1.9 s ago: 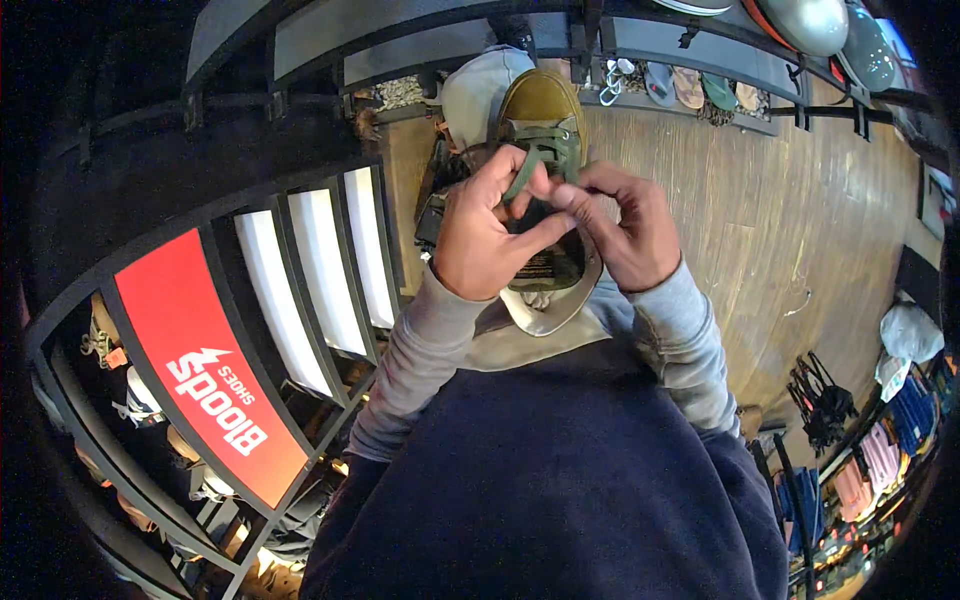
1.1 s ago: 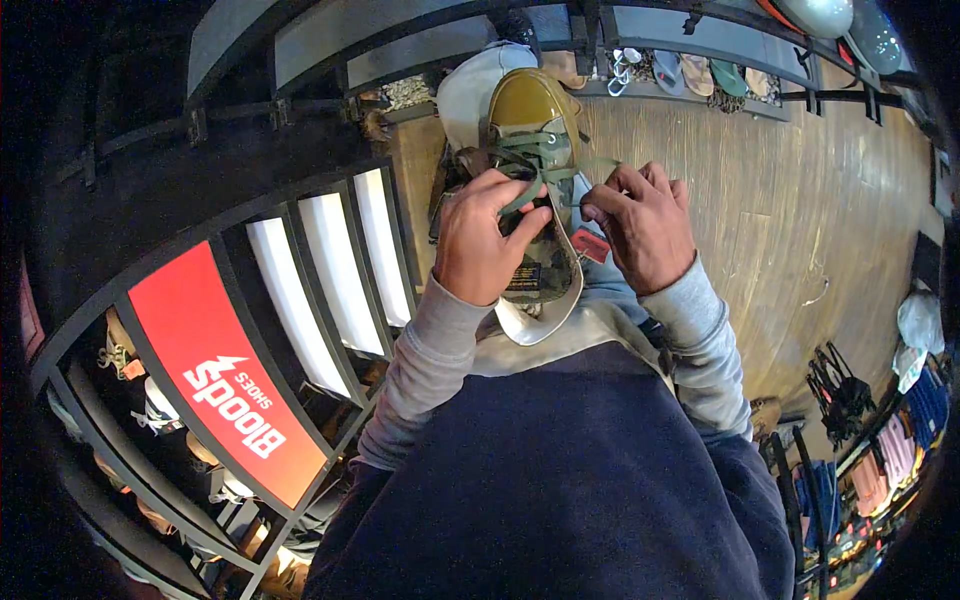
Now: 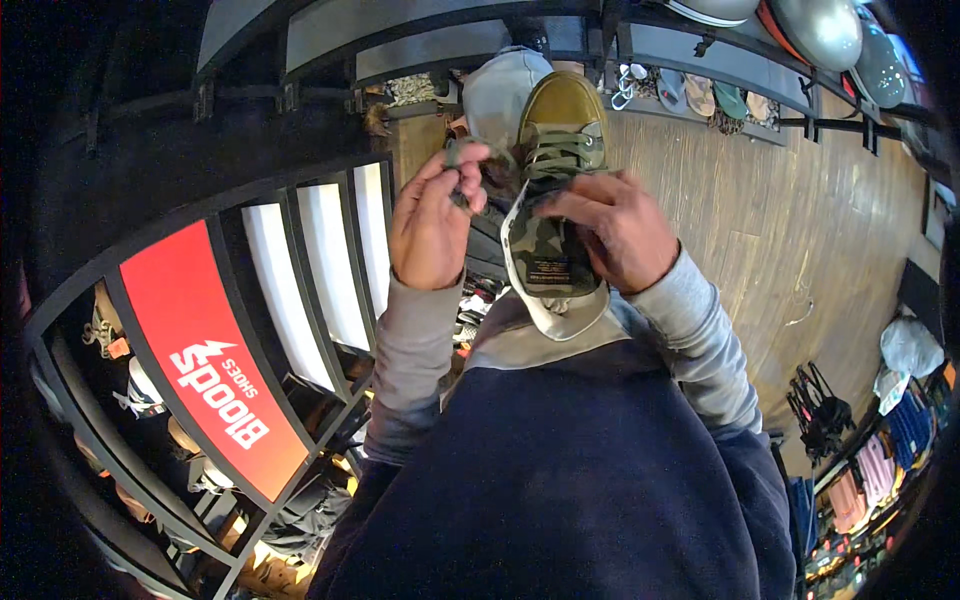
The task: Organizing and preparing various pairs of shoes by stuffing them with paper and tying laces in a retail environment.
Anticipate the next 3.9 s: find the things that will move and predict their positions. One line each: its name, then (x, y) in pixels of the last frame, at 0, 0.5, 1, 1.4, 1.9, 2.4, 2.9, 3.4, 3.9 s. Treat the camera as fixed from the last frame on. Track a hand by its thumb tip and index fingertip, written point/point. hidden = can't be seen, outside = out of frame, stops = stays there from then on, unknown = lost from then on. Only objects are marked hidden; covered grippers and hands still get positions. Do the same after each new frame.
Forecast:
green camouflage sneaker with tan toe cap: (558, 198) (567, 199) (570, 198) (572, 200) (579, 201) (582, 200) (582, 198) (582, 197) (599, 185)
olive green shoelace: (533, 156) (551, 158) (536, 171) (552, 172) (545, 181) (549, 180) (548, 179) (556, 181) (634, 198)
left hand: (454, 169)/(478, 148) (480, 191)/(492, 159) (523, 200)/(527, 192) (514, 190)/(515, 185) (533, 194)/(527, 185) (545, 199)/(530, 185) (545, 199)/(533, 185) (575, 214)/(543, 167) (586, 200)/(504, 151)
right hand: (582, 227)/(551, 207) (562, 230)/(556, 215) (549, 212)/(559, 200) (556, 214)/(563, 203) (567, 214)/(572, 206) (569, 213)/(574, 203) (571, 210)/(576, 201) (585, 202)/(586, 198) (933, 198)/(858, 58)

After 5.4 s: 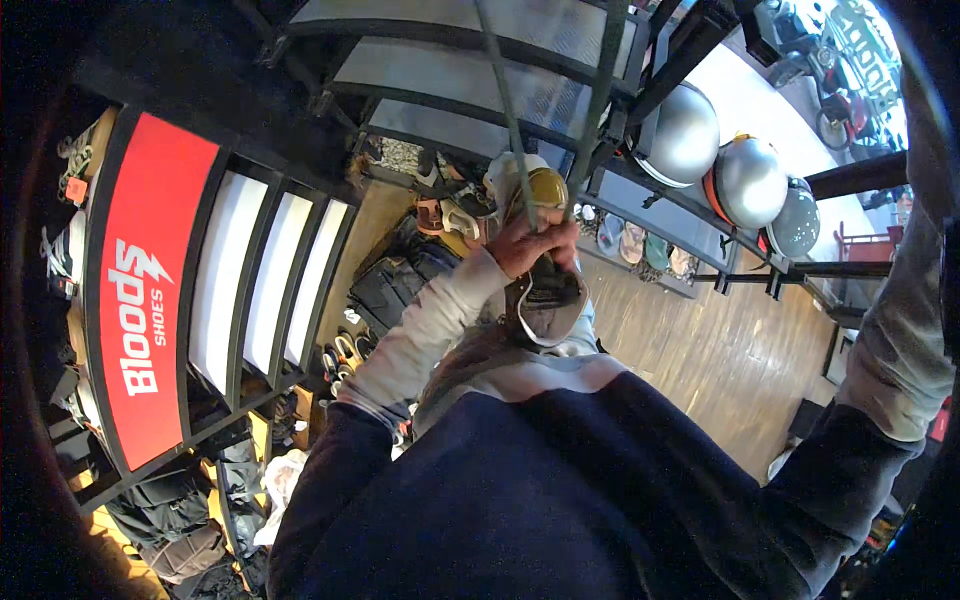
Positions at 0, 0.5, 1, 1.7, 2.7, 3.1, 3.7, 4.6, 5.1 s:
green camouflage sneaker with tan toe cap: (546, 252) (534, 260) (536, 270) (531, 259) (528, 264) (536, 254) stops
olive green shoelace: hidden (561, 178) (540, 227) (534, 237) (532, 263) (550, 229) (549, 243) (553, 246) (557, 246)
left hand: (556, 232)/(556, 237) (538, 196)/(537, 230) (522, 187)/(554, 214) (472, 214)/(490, 224) (425, 292)/(423, 279) (562, 277)/(538, 239) (534, 277)/(529, 263) (530, 291)/(522, 272) (526, 293)/(532, 272)

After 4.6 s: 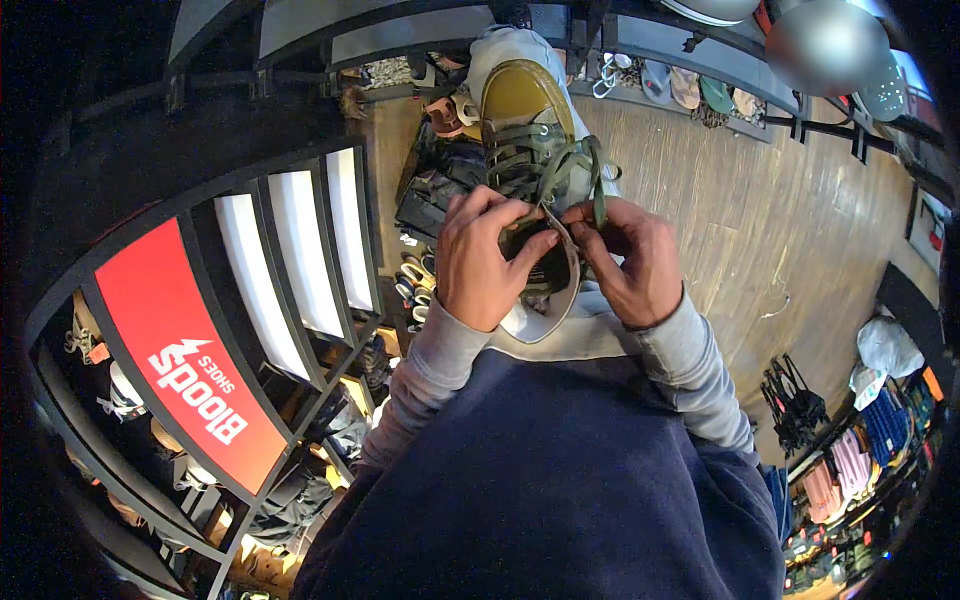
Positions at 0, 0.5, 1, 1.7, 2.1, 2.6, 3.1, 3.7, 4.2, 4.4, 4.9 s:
green camouflage sneaker with tan toe cap: (533, 195) (539, 190) (542, 196) (543, 193) (554, 193) (575, 186) (559, 196) (554, 203) (558, 212) (568, 210) (575, 205)
olive green shoelace: (561, 168) (567, 169) (570, 175) (569, 169) (520, 189) (534, 158) (512, 163) (545, 169) (502, 214) (480, 230) (531, 188)
left hand: (542, 238)/(526, 213) (539, 239)/(540, 210) (551, 237)/(545, 209) (557, 227)/(543, 211) (484, 248)/(484, 240) (462, 191)/(469, 173) (435, 181)/(455, 158) (527, 228)/(534, 195) (401, 149)/(432, 122) (279, 176)/(295, 145) (506, 223)/(510, 210)
right hand: (578, 231)/(578, 225) (583, 249)/(574, 236) (595, 232)/(604, 238) (578, 232)/(610, 184) (580, 243)/(566, 200) (582, 232)/(580, 202) (546, 235)/(558, 215) (562, 206)/(570, 209) (553, 259)/(558, 243) (565, 260)/(569, 246) (598, 221)/(586, 207)

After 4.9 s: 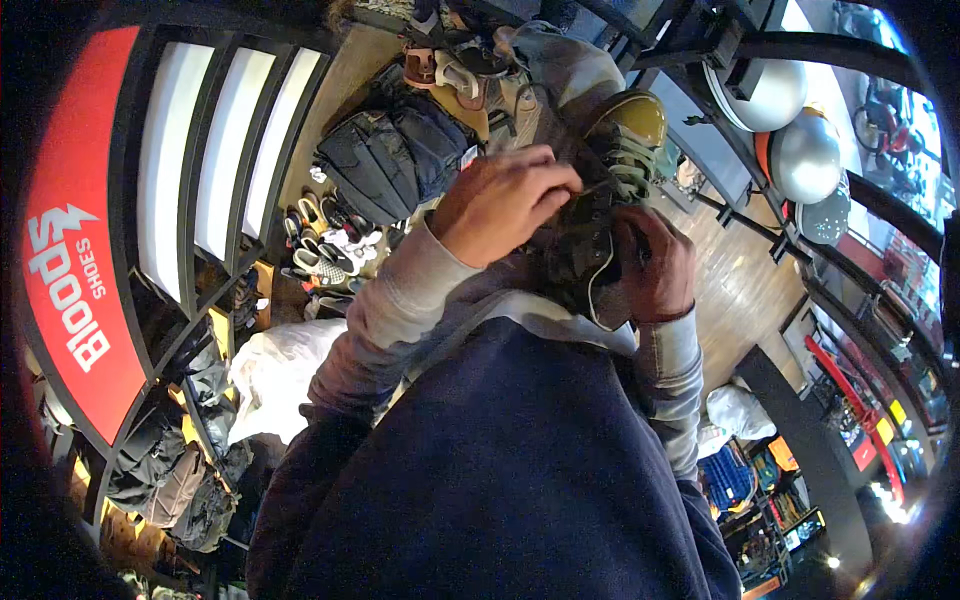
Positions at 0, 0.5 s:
left hand: (563, 195)/(568, 186) (579, 209)/(572, 198)
right hand: (630, 228)/(624, 212) (614, 240)/(618, 217)

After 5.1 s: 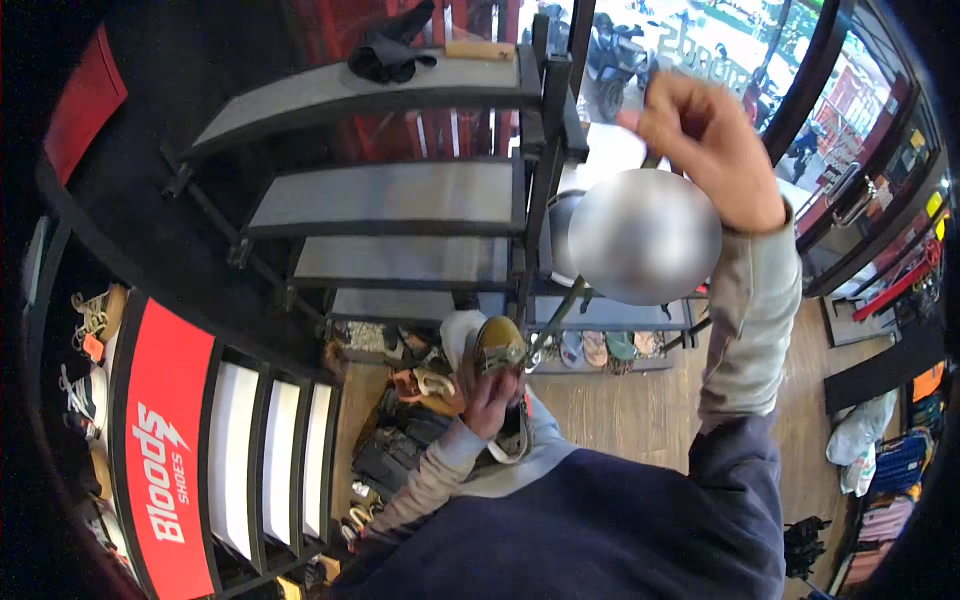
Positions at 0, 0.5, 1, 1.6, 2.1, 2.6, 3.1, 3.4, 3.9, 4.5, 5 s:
olive green shoelace: (567, 303) (499, 287) (522, 343) (534, 343) (495, 382) (486, 378) (486, 400) (488, 380) (504, 380) stops
left hand: (510, 375)/(521, 376) (497, 294)/(512, 310) (501, 374)/(515, 370) (492, 391)/(497, 391) (486, 394)/(486, 390) (470, 392)/(479, 386) (472, 416)/(477, 395) (476, 402)/(480, 391) (490, 392)/(489, 384) (487, 391)/(495, 385) (486, 397)/(486, 390)
right hand: (617, 135)/(669, 150) (493, 402)/(489, 369) (521, 318)/(513, 344) (550, 270)/(567, 258) (508, 387)/(507, 380) (488, 439)/(478, 419) (473, 381)/(467, 375) (479, 394)/(471, 385) (501, 380)/(499, 374) (504, 387)/(494, 377) (501, 391)/(498, 378)

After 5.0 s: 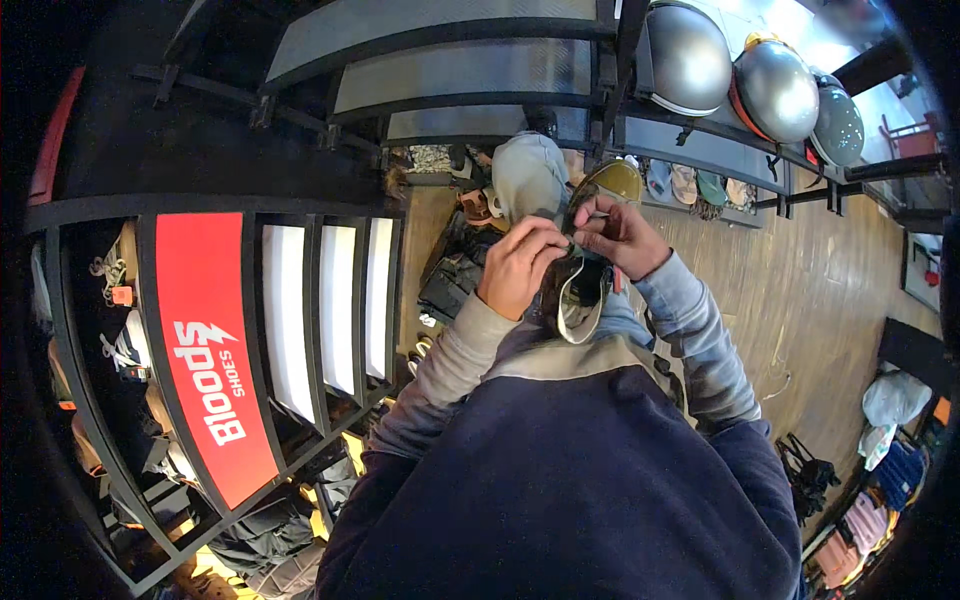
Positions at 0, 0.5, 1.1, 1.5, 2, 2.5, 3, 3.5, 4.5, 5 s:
green camouflage sneaker with tan toe cap: (593, 249) (586, 256) (584, 257) (588, 253) (590, 252) (588, 251) (594, 246) (604, 243) (577, 244) (562, 251)
olive green shoelace: (579, 237) (570, 250) (574, 245) (572, 232) (578, 237) (585, 225) (609, 218) (604, 209) (581, 222) hidden
left hand: (560, 251)/(561, 241) (551, 257)/(554, 246) (549, 262)/(561, 251) (551, 252)/(546, 244) (562, 258)/(562, 247) (582, 234)/(573, 222) (612, 257)/(605, 240) (591, 239)/(594, 223) (581, 260)/(577, 248) (556, 266)/(521, 237)
right hand: (580, 242)/(577, 224) (573, 251)/(563, 241) (567, 247)/(566, 230) (565, 258)/(563, 242) (585, 237)/(588, 229) (583, 228)/(589, 210) (631, 219)/(628, 197) (613, 198)/(612, 183) (604, 229)/(592, 204) (558, 215)/(561, 186)

